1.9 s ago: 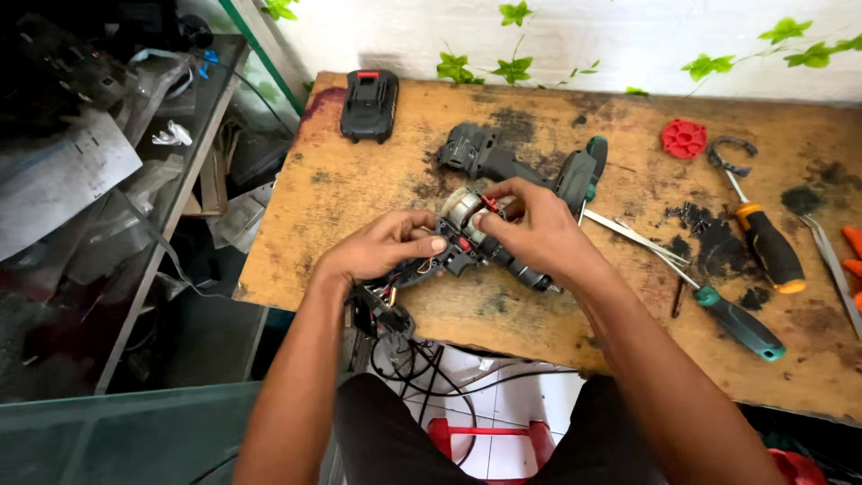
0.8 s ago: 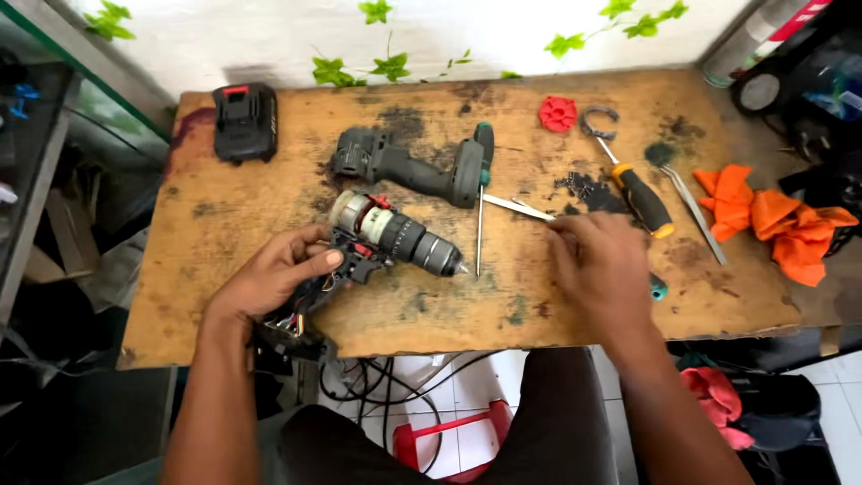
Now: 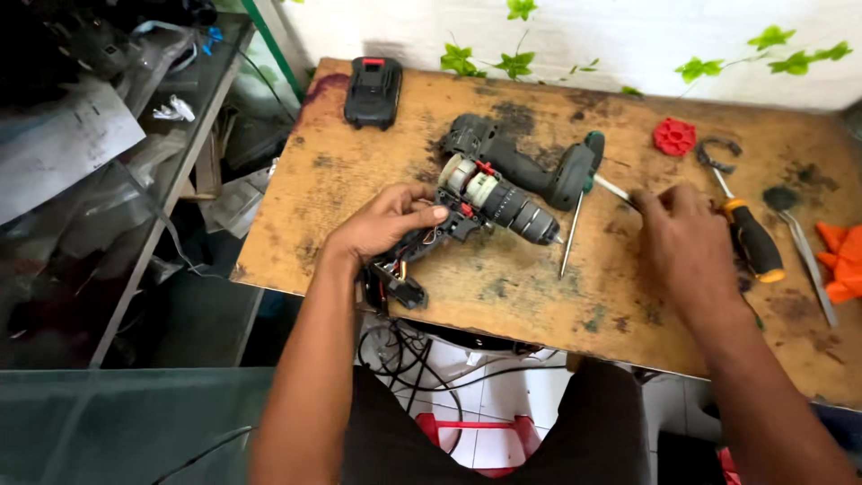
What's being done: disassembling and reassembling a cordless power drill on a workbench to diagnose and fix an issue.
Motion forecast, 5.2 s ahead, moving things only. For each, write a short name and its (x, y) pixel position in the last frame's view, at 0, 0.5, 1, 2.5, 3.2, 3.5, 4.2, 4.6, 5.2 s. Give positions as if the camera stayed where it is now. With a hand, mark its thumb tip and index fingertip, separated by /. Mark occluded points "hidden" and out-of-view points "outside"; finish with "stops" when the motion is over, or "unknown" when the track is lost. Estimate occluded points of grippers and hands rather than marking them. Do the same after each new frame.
opened cordless drill with exposed motor: (455, 216) (470, 198) stops
straight metal tweezers: (620, 193) (618, 200) (634, 260) (563, 235) (584, 254) (590, 255) (519, 238) (505, 235) (506, 245)
left hand: (439, 213)/(442, 201) (456, 195)/(457, 182) stops
right hand: (648, 223)/(639, 202) (627, 206)/(630, 193) (595, 227)/(626, 237) (542, 234)/(566, 241) (561, 252)/(585, 255) (557, 246)/(583, 253) (520, 217)/(515, 207) (513, 214)/(502, 207) (516, 231)/(497, 209)

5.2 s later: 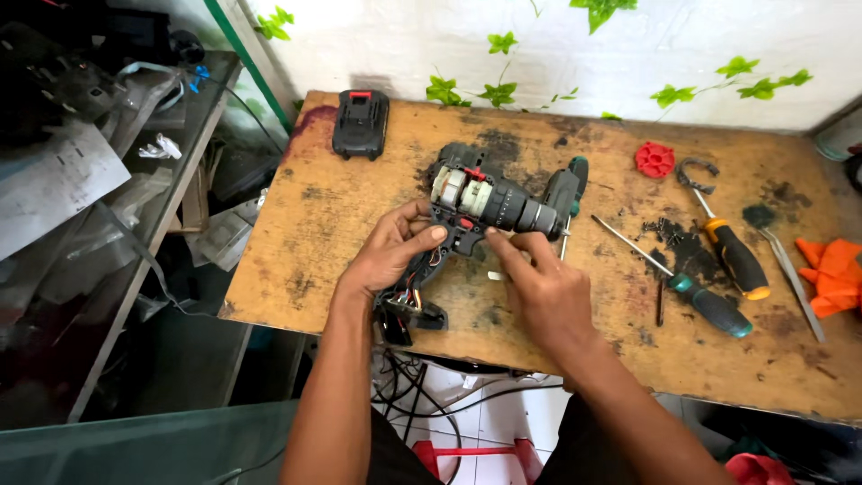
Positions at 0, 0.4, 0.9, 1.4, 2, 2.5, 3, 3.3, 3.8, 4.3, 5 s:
straight metal tweezers: (497, 276) (509, 274) (489, 267) (507, 265) (507, 262) (551, 269) (543, 293) (539, 296) (577, 322) stops
right hand: (507, 261)/(487, 239) (514, 259)/(500, 242) (505, 256)/(491, 243) (504, 260)/(488, 240) (502, 258)/(486, 240) (551, 261)/(548, 244) (556, 301)/(542, 278) (546, 301)/(528, 279) (450, 329)/(433, 318) (441, 322)/(435, 317) (457, 324)/(448, 323)

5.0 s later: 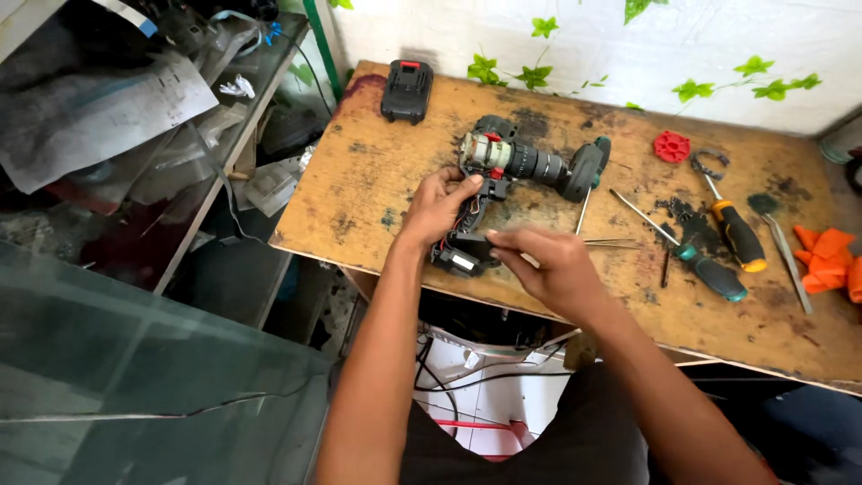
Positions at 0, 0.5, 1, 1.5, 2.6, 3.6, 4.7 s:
opened cordless drill with exposed motor: (485, 183) (486, 184) (486, 187) (489, 181) (488, 183) (464, 179) (488, 183)
left hand: (480, 181)/(473, 180) (482, 183)/(475, 183) (483, 184)/(474, 185) (487, 181)/(478, 181) (485, 184)/(475, 182) (465, 180)/(464, 191) (501, 189)/(487, 202)
right hand: (494, 250)/(488, 245) (485, 247)/(468, 232) (476, 251)/(477, 240) (482, 247)/(477, 234) (487, 249)/(471, 241) (511, 219)/(564, 185) (514, 193)/(535, 189)

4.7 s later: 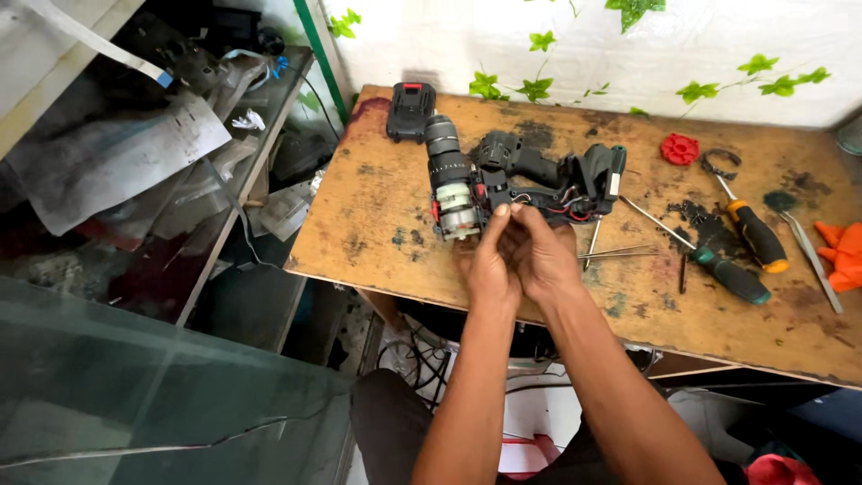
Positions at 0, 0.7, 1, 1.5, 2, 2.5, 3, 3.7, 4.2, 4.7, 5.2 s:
straight metal tweezers: (616, 252) (616, 252) (616, 252) (616, 252) (616, 252) (594, 253) (621, 295) (510, 253) stops
left hand: (505, 203)/(492, 216) (443, 183)/(460, 194) (459, 194)/(456, 197) (454, 193)/(451, 205) (446, 194)/(445, 205) (452, 188)/(451, 195) (447, 198)/(445, 206) (448, 199)/(451, 204) (449, 201)/(458, 200) stops
right hand: (518, 205)/(540, 200) (507, 211)/(515, 209) (502, 206)/(512, 204) (511, 214)/(520, 201) (517, 207)/(539, 190) (618, 259)/(611, 251) (596, 254)/(594, 253) (493, 246)/(499, 249) stops

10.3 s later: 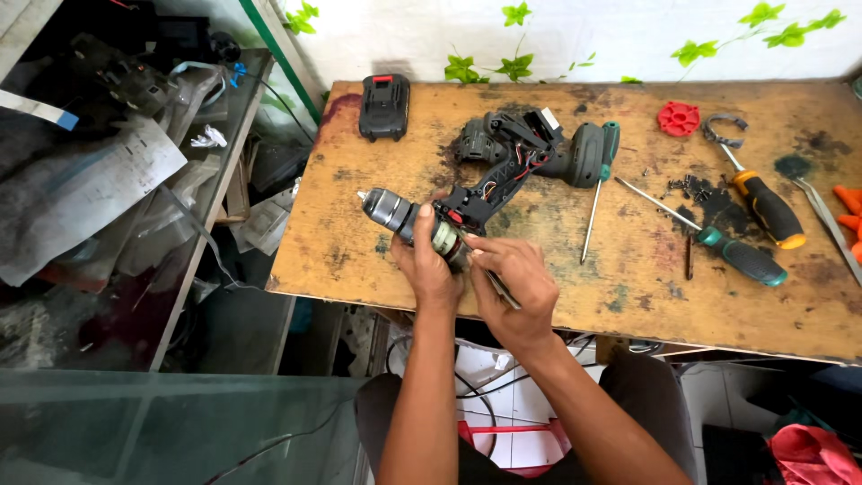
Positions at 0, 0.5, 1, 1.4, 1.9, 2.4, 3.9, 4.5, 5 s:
opened cordless drill with exposed motor: (467, 207) (468, 207) (467, 206) (466, 204) (462, 207) (473, 211) (446, 211) (440, 215) (425, 215)
straight metal tweezers: (488, 272) (488, 275) (526, 291) (734, 220) (623, 254) (638, 268) stops
yellow and black screwdriver: (765, 203) (765, 203) (765, 203) (765, 203) (765, 203) (765, 203) (834, 206) (810, 232) (792, 244)
left hand: (435, 205)/(441, 198) (435, 205)/(444, 199) (422, 202)/(440, 200) (410, 209)/(429, 200) (413, 205)/(427, 202) (418, 207)/(440, 202) (387, 214)/(412, 209) (378, 219)/(399, 206) (362, 229)/(390, 219)
right hand: (471, 254)/(471, 264) (467, 256)/(470, 266) (506, 268)/(508, 281) (713, 218)/(724, 190) (642, 280)/(640, 260) (727, 281)/(735, 264) (860, 245)/(853, 214) (814, 250)/(807, 238) (577, 194)/(559, 151)

